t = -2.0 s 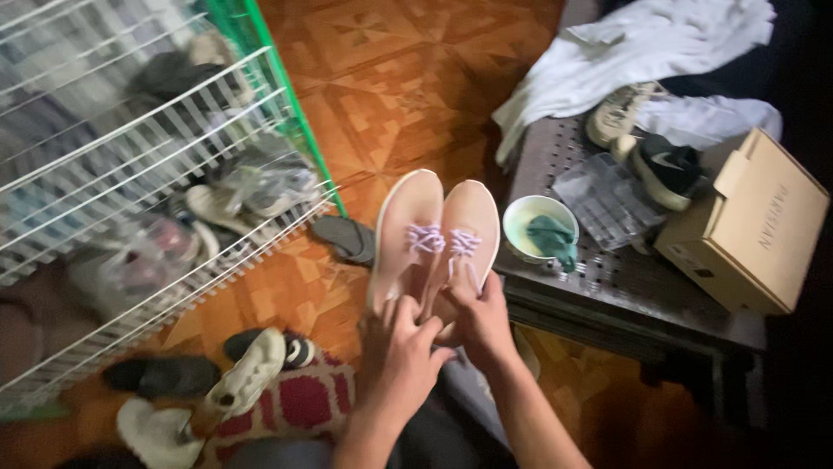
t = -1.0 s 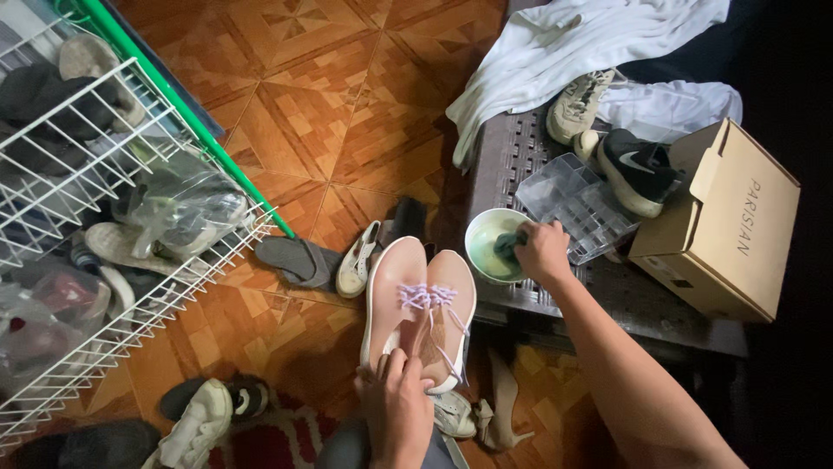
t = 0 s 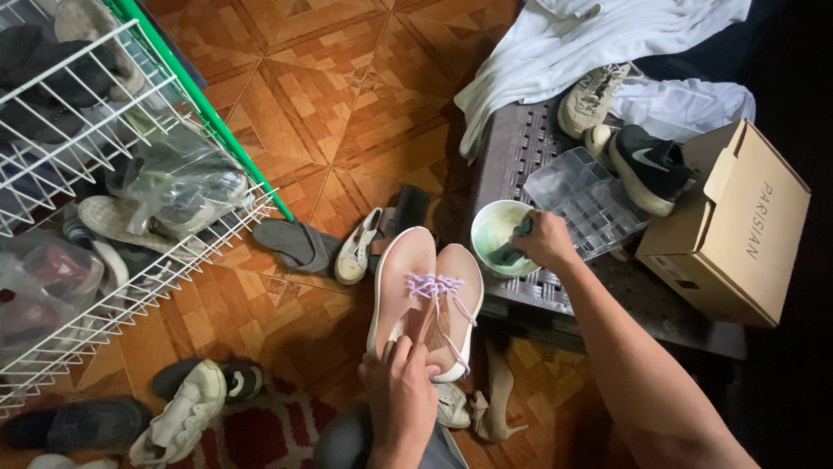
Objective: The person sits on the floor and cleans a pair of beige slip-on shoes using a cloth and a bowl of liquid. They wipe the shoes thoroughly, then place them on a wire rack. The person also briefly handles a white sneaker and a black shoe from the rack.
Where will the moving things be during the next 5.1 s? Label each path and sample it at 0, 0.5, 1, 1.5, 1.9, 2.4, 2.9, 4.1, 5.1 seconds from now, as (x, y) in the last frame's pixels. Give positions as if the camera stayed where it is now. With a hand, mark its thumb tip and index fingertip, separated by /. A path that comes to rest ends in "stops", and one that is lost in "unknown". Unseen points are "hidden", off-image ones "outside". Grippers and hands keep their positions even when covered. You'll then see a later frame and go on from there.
beige shoe with lilac laces: (404, 290) (406, 290) (409, 285) (411, 284) (409, 285) (406, 284) (407, 286) (404, 302) (397, 329)
beige shoe with lilac laces: (454, 309) (456, 310) (459, 306) (459, 305) (457, 306) (456, 307) (457, 307) (458, 340) (450, 355)
teal cloth: (513, 242) (516, 242) (518, 215) (514, 214) (519, 215) (520, 220) (507, 222) (436, 267) (407, 263)
left hand: (429, 366)/(425, 366) (430, 366)/(427, 368) (430, 371)/(431, 365) (432, 368)/(433, 365) (431, 368)/(432, 364) (430, 364)/(430, 365) (429, 367)/(430, 361) (430, 368)/(433, 366) (431, 396)/(434, 402)
right hand: (512, 242)/(525, 229) (521, 231)/(521, 220) (501, 207)/(508, 213) (500, 203)/(501, 217) (506, 212)/(510, 227) (506, 236)/(514, 218) (485, 226)/(505, 238) (435, 297)/(431, 258) (413, 252)/(410, 243)

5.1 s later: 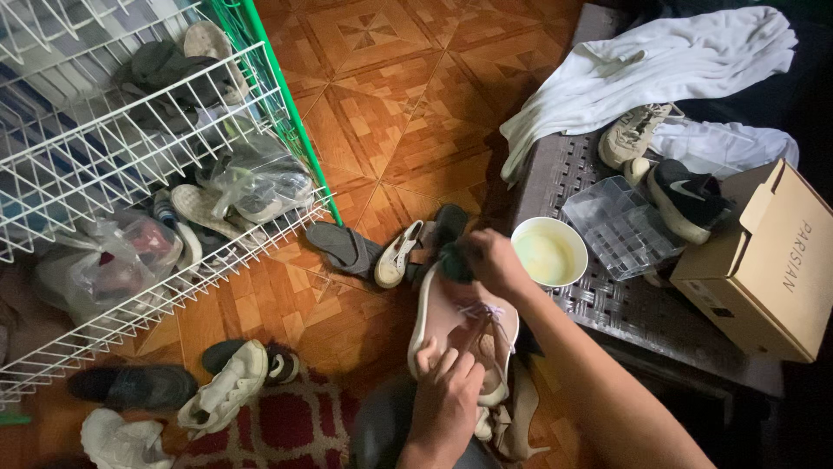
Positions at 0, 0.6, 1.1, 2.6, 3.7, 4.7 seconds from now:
beige shoe with lilac laces: (445, 317) (457, 317) (461, 318) (486, 321) (513, 299) (596, 218)
beige shoe with lilac laces: (493, 345) (517, 334) (524, 346) (537, 343) (527, 344) (608, 344)
teal cloth: (456, 262) (443, 336) (467, 317) (519, 396) (547, 327) (654, 350)
left hand: (473, 380)/(475, 386) (477, 388)/(478, 395) (474, 392)/(475, 402) (467, 395)/(474, 394) (500, 389)/(496, 373) (559, 278)/(573, 270)
right hand: (461, 252)/(458, 244) (458, 350)/(444, 326) (476, 332)/(458, 317) (515, 416)/(499, 385) (531, 338)/(552, 320) (639, 362)/(653, 343)

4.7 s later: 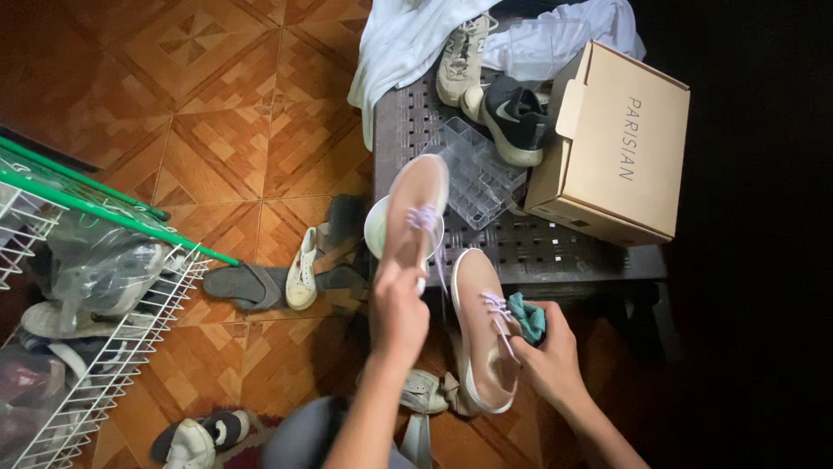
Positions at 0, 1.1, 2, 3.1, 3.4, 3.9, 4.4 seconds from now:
beige shoe with lilac laces: (415, 219) (383, 221) stops
beige shoe with lilac laces: (484, 328) (401, 326) (370, 335) (343, 344) (332, 315) (350, 315) (329, 353)
teal cloth: (526, 318) (469, 271) (343, 301) (307, 273) (318, 386) (334, 376) (331, 287)
left hand: (409, 290)/(420, 276) (396, 354)/(397, 322) (347, 356)/(372, 332) (321, 360)/(355, 339) (310, 345)/(348, 320) (333, 349)/(366, 327) (307, 368)/(350, 348)
right hand: (514, 336)/(525, 308) (458, 280)/(464, 252) (354, 308)/(331, 295) (312, 271)/(284, 267) (329, 397)/(304, 391) (346, 411)/(320, 392) (338, 288)/(317, 274)

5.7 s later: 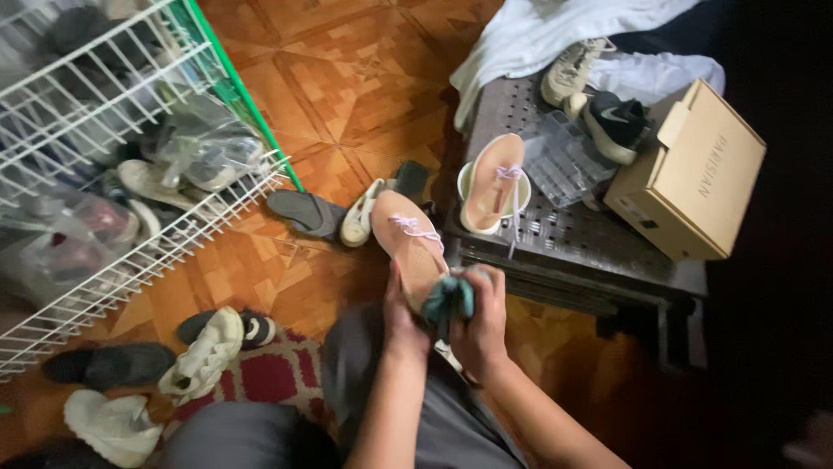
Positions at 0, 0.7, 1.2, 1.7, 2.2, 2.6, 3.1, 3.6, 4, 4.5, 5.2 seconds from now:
beige shoe with lilac laces: (493, 182) (493, 182) (493, 182) (493, 182) (493, 182) (493, 182) (505, 189) (500, 197) (505, 217) (474, 237) (468, 240)
beige shoe with lilac laces: (414, 250) (427, 233) (380, 247) (237, 301) (209, 278) (468, 218) (603, 272) (583, 243) (578, 227) stops
teal cloth: (448, 300) (460, 267) (444, 277) (341, 364) (309, 360) (507, 313) (617, 351) (611, 314) (596, 303) (518, 191) (469, 247)
left hand: (390, 262)/(426, 248) (408, 257)/(439, 247) (373, 273)/(401, 246) (224, 328)/(241, 305) (231, 308)/(245, 277) (442, 230)/(445, 219) (496, 218)/(470, 230) (488, 239)/(485, 240) (489, 255)/(484, 252) (460, 291)/(435, 255) (445, 293)/(422, 260)
right hand: (458, 302)/(460, 273) (459, 271)/(456, 257) (442, 284)/(450, 264) (315, 371)/(315, 316) (277, 375)/(277, 348) (493, 312)/(497, 300) (605, 333)/(614, 328) (618, 289)/(612, 264) (603, 262)/(605, 254) (522, 206)/(523, 177) (482, 257)/(475, 234)

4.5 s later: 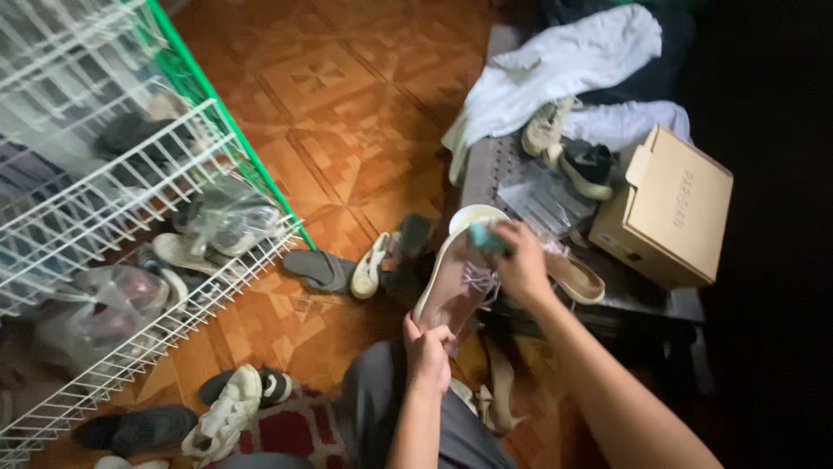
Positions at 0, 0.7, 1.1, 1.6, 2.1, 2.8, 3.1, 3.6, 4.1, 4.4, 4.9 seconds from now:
beige shoe with lilac laces: (456, 283) (451, 285) (456, 271) (446, 286) (449, 287) (350, 250) (186, 268) outside outside hidden hidden
teal cloth: (488, 238) (449, 293) (482, 296) (487, 263) (456, 278) (366, 300) (227, 305) outside outside hidden hidden
left hand: (447, 334)/(423, 302) (434, 338)/(412, 307) (431, 330)/(416, 307) (435, 345)/(417, 312) (428, 334)/(429, 300) (330, 306)/(337, 281) (214, 326)/(203, 318) outside outside unknown
right hand: (494, 251)/(490, 226) (461, 301)/(452, 281) (449, 318)/(427, 309) (505, 251)/(492, 227) (465, 285)/(464, 263) (363, 319)/(379, 286) (212, 327)/(226, 298) outside outside unknown

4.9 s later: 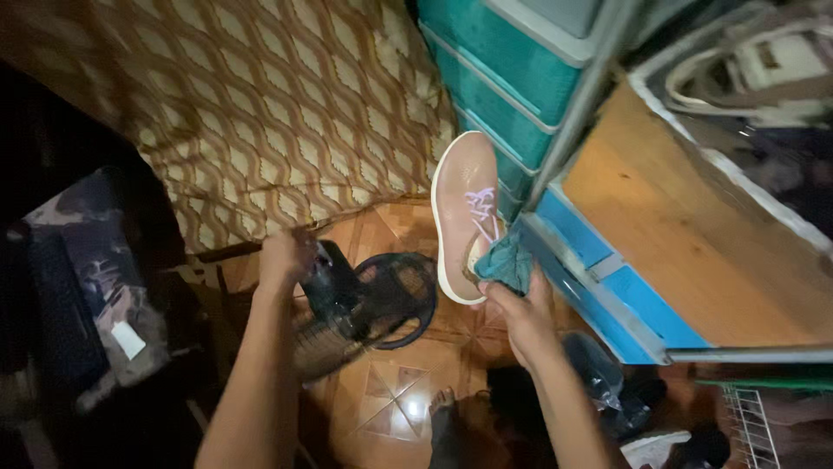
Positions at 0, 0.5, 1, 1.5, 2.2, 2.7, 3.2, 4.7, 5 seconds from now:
beige shoe with lilac laces: (465, 216) (429, 195) (436, 203) (453, 212) (379, 220) (395, 222) (574, 276) outside outside
teal cloth: (504, 262) (470, 233) (471, 241) (486, 250) (419, 255) (440, 258) (601, 336) outside outside
black electric fan: (349, 306) (357, 314) (358, 296) (359, 285) (342, 304) (333, 312) (333, 312) hidden hidden
left hand: (318, 242)/(312, 237) (329, 280)/(323, 278) (339, 268)/(339, 265) (345, 275)/(350, 272) (347, 287)/(351, 286) (366, 259)/(364, 256) (541, 302)/(547, 290) outside outside
right hand: (485, 284)/(497, 256) (452, 251)/(463, 224) (455, 255)/(465, 232) (469, 264)/(481, 244) (408, 274)/(415, 251) (428, 280)/(433, 260) (578, 345)/(598, 327) outside outside

